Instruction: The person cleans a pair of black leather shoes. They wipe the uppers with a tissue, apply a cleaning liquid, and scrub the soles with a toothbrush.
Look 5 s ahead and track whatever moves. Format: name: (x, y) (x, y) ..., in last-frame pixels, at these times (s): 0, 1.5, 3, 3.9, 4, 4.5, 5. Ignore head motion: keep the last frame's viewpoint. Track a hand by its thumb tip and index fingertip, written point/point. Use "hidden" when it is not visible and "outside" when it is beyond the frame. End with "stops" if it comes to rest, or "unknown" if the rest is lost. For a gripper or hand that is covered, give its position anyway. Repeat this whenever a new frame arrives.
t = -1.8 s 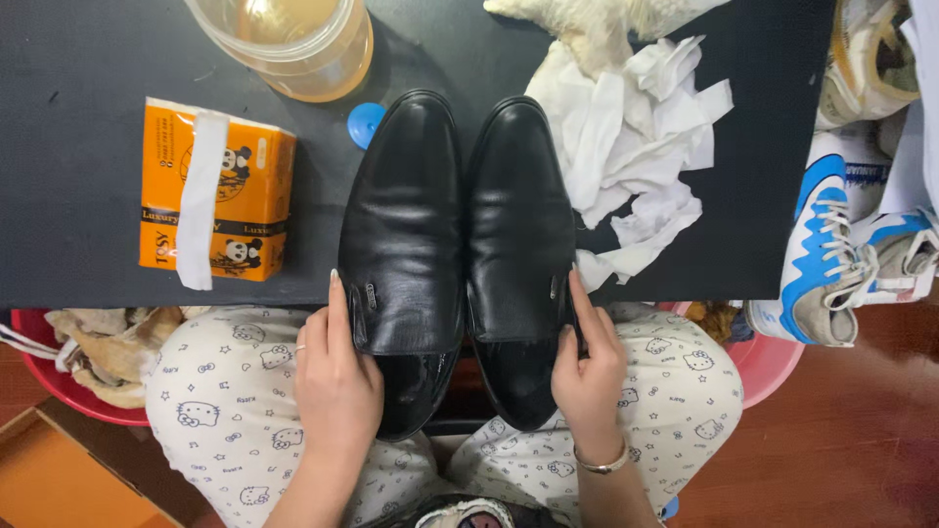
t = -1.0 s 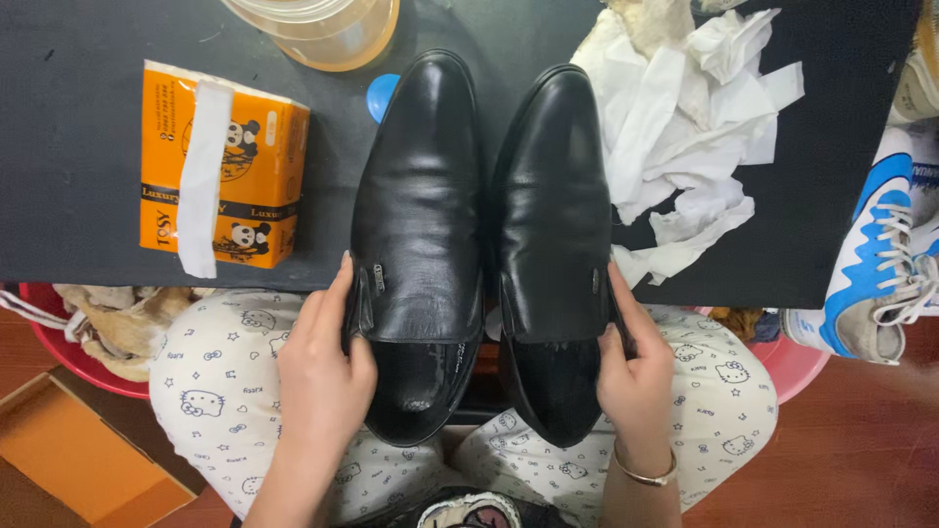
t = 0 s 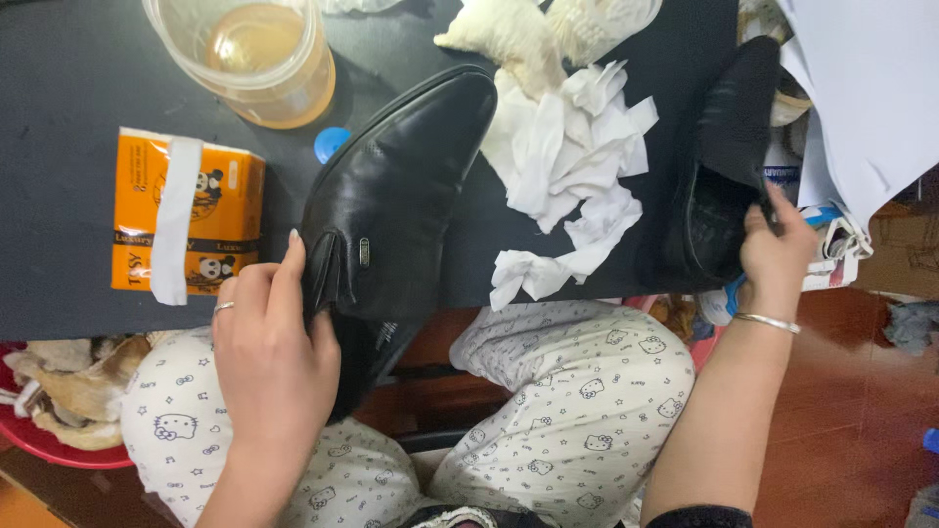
black leather loafer: (389, 220) (387, 247) (379, 237) (343, 222) (346, 215) (371, 178) (418, 232)
black leather loafer: (726, 161) (711, 176) stops
white wiping cloth: hidden hidden hidden hidden hidden (566, 334) (793, 302)
single white tissue: hidden (401, 272) (663, 160) (646, 190) stops
left hand: (313, 313)/(295, 241) (394, 345)/(313, 310) (308, 336)/(230, 242) (282, 300)/(237, 226) (285, 299)/(238, 232) (406, 315)/(363, 310) (370, 291)/(341, 302)
right hand: (747, 209)/(764, 184) (433, 286)/(415, 247) (665, 199)/(694, 156) (542, 301)/(556, 301) (537, 304)/(551, 304) (564, 328)/(573, 322) (813, 294)/(854, 278)

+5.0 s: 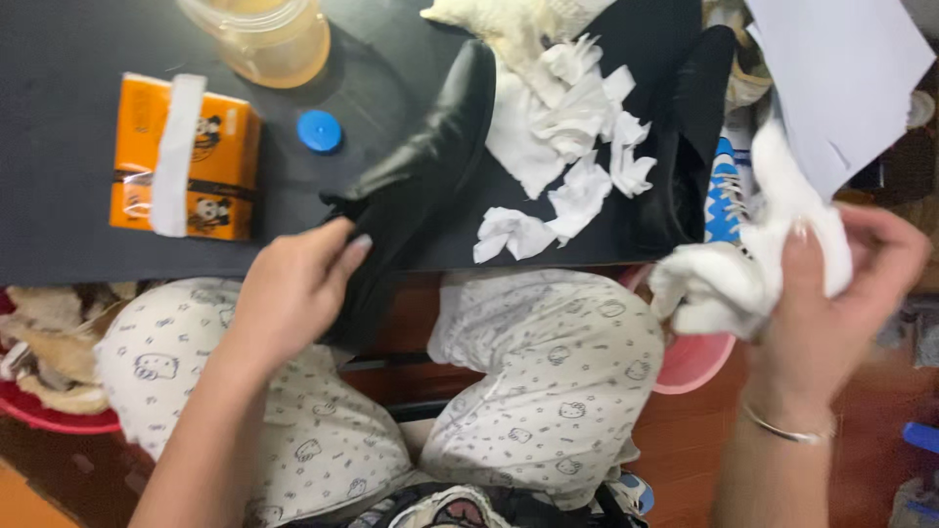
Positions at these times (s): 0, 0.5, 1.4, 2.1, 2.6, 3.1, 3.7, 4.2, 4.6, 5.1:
black leather loafer: (411, 191) (376, 228) (446, 248) (452, 253) (126, 253) (121, 319) (353, 268) (411, 248) (430, 304) (409, 169)
white wiping cloth: (756, 249) (428, 146) (424, 192) (451, 188) (450, 207) (387, 221) (504, 213) (377, 337) (529, 238) (615, 236)
left hand: (365, 244)/(338, 256) (349, 239)/(337, 257) (463, 328)/(437, 326) (461, 339)/(450, 344) (140, 346)/(105, 348) (99, 423)/(104, 385) (284, 340)/(286, 335) (384, 342)/(386, 345) (383, 339)/(385, 353) (385, 321)/(385, 308)
right hand: (773, 240)/(808, 223) (428, 149)/(446, 96) (468, 224)/(452, 195) (510, 211)/(482, 178) (494, 178)/(528, 152) (411, 256)/(388, 235) (543, 179)/(540, 145) (395, 388)/(393, 359) (526, 300)/(522, 258) (674, 226)/(653, 173)

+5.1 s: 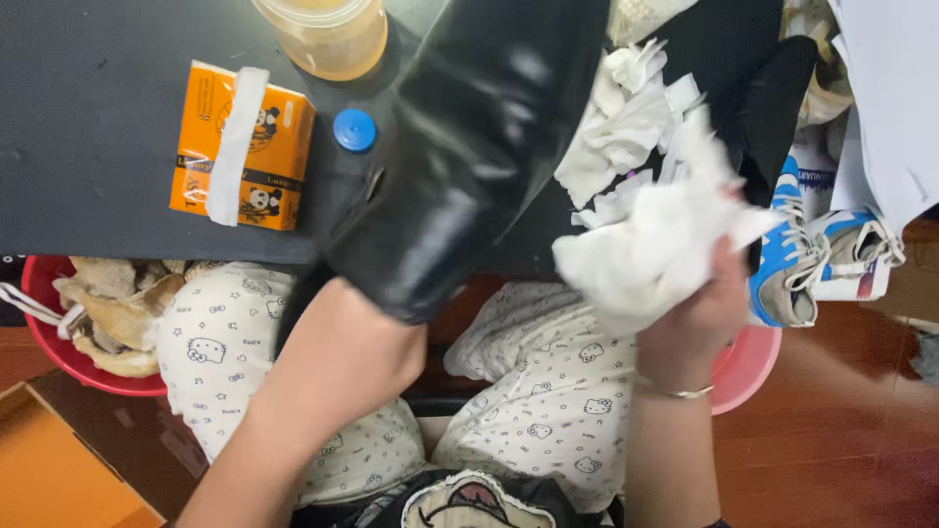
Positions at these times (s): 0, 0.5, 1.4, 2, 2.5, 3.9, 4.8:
black leather loafer: (462, 161) (439, 238) (421, 222) (404, 231) (405, 239) (417, 218) (461, 242)
white wiping cloth: (660, 242) (539, 128) (492, 82) (445, 171) (441, 204) (461, 135) (634, 221)
left hand: (427, 306)/(429, 294) (458, 305)/(466, 278) (453, 287)/(466, 239) (454, 282)/(462, 233) (457, 290)/(458, 250) (405, 240)/(431, 230) (488, 292)/(484, 287)
right hand: (724, 237)/(706, 181) (525, 179)/(540, 119) (481, 172)/(456, 131) (468, 179)/(441, 162) (466, 224)/(423, 210) (480, 183)/(432, 155) (671, 218)/(723, 137)

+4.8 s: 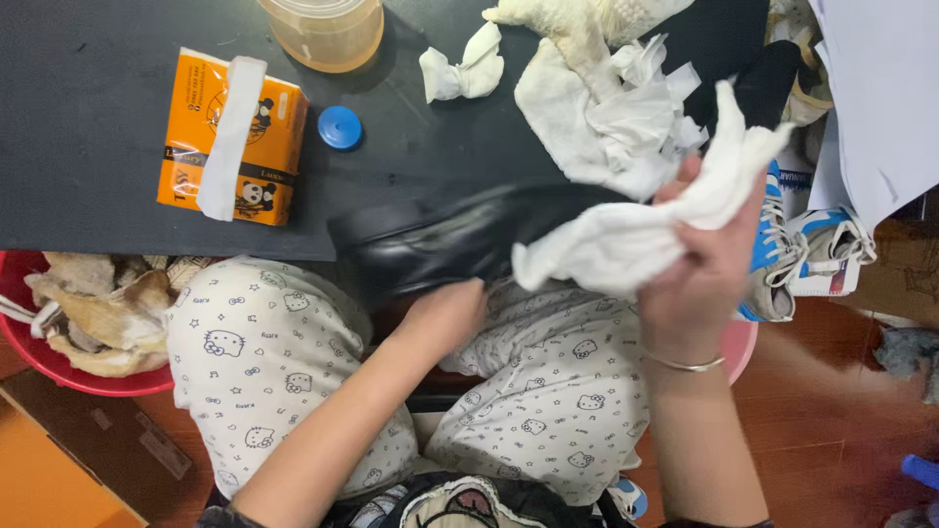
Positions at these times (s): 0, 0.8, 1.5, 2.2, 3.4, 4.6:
black leather loafer: (462, 242) (488, 232) (499, 179) (496, 194) (437, 236) (454, 238)
white wiping cloth: (646, 227) (412, 236) (607, 241) (582, 253) (528, 131) (747, 222)
left hand: (490, 292)/(484, 287) (479, 239)/(449, 222) (473, 169)/(491, 175) (455, 263)/(440, 257) (411, 201)/(430, 196) (411, 229)/(429, 214)
right hand: (684, 226)/(734, 148) (482, 238)/(462, 212) (659, 214)/(678, 187) (593, 277)/(581, 239) (528, 189)/(509, 131) (759, 180)/(777, 138)

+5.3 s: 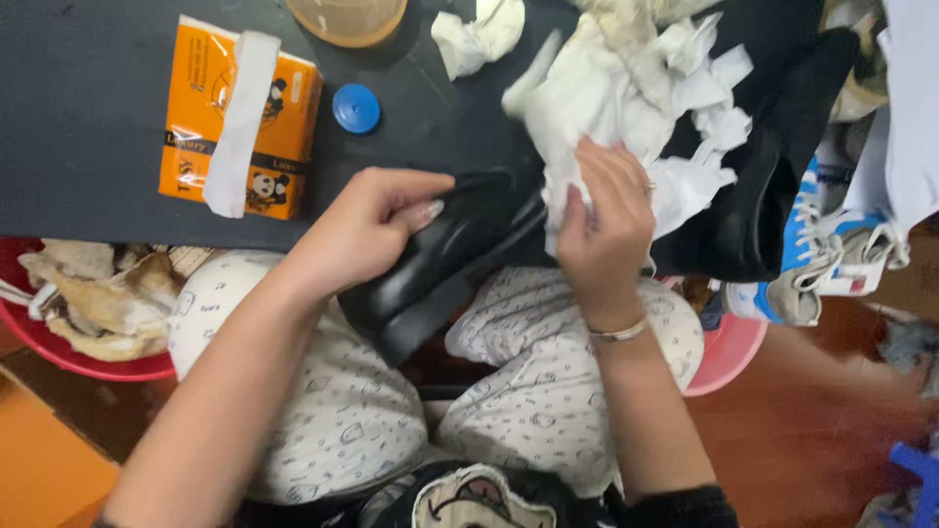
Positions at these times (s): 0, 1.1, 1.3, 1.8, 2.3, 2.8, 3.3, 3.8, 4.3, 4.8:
black leather loafer: (455, 242) (469, 212) (480, 167) (460, 182) (464, 198) (418, 173) (427, 168) (448, 182) (458, 170) (451, 177)
white wiping cloth: (572, 125) (533, 98) (600, 91) (539, 162) (579, 76) (513, 245) stops
bunch of crumpled white tissues: (701, 110) (701, 110) (701, 110) (701, 110) (701, 110) (698, 147) (712, 120) (717, 65) (760, 8) outside
left hand: (427, 216)/(453, 194) (445, 239)/(450, 228) (449, 236)/(450, 229) (434, 146)/(469, 141) (445, 153)/(475, 172) (362, 155)/(407, 145) (373, 162)/(400, 161) (397, 194)/(423, 205) (429, 200)/(444, 200) (447, 192)/(458, 183)
right hand: (536, 209)/(533, 180) (574, 160)/(548, 109) (607, 130)/(604, 79) (513, 241)/(487, 214) (615, 132)/(584, 61) (605, 257)/(615, 204) (718, 159)/(785, 81) (738, 51)/(787, 24) outside outside

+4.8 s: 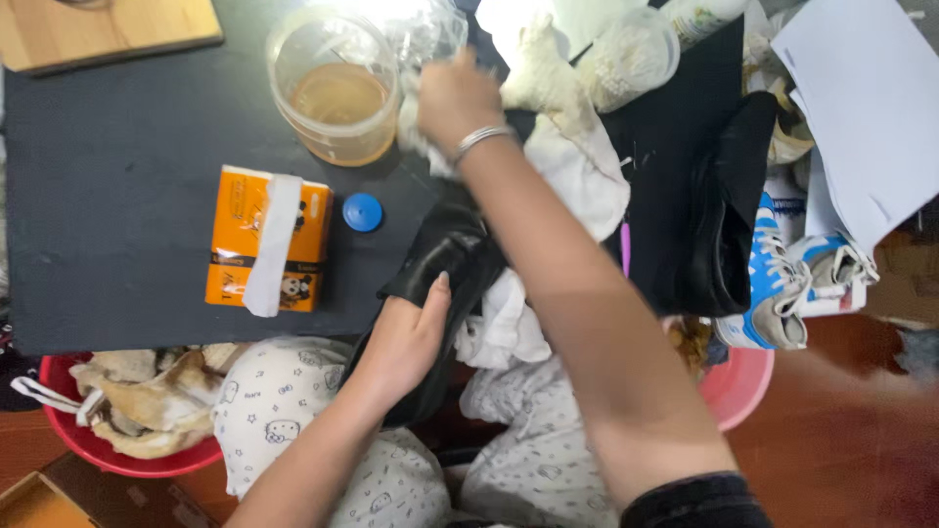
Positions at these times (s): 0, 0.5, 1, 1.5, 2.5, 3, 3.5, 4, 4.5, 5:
black leather loafer: (448, 264) (458, 248) (447, 258) (443, 255) (438, 233) (437, 256) (471, 259) (435, 240) (456, 238) (487, 258)
white wiping cloth: (502, 326) (502, 326) (502, 326) (468, 320) (457, 305) (491, 333) (709, 236) (724, 117) (711, 109) (711, 109)
bunch of crumpled white tissues: (425, 125) (863, 307) (709, 388) (794, 419) stops
purple-handled toothbrush: (625, 242) (625, 242) (625, 242) (625, 242) (625, 242) (625, 242) (625, 242) (625, 242) (628, 201) (623, 215)
left hand: (445, 278)/(454, 267) (445, 273)/(442, 285) (430, 273)/(424, 301) (420, 267)/(423, 292) (374, 240)/(426, 249) (393, 242)/(438, 246) (431, 240)/(458, 233) (392, 221)/(387, 253) (400, 219)/(401, 245) (520, 399)/(489, 330)
right hand: (433, 100)/(441, 82) (829, 298)/(864, 285) (645, 390)/(649, 388) (464, 318)/(476, 290) (434, 317)/(431, 287) (480, 390)/(481, 370) (785, 193)/(761, 187) (716, 181)/(768, 160) (616, 212)/(636, 206) (610, 232)/(620, 231)

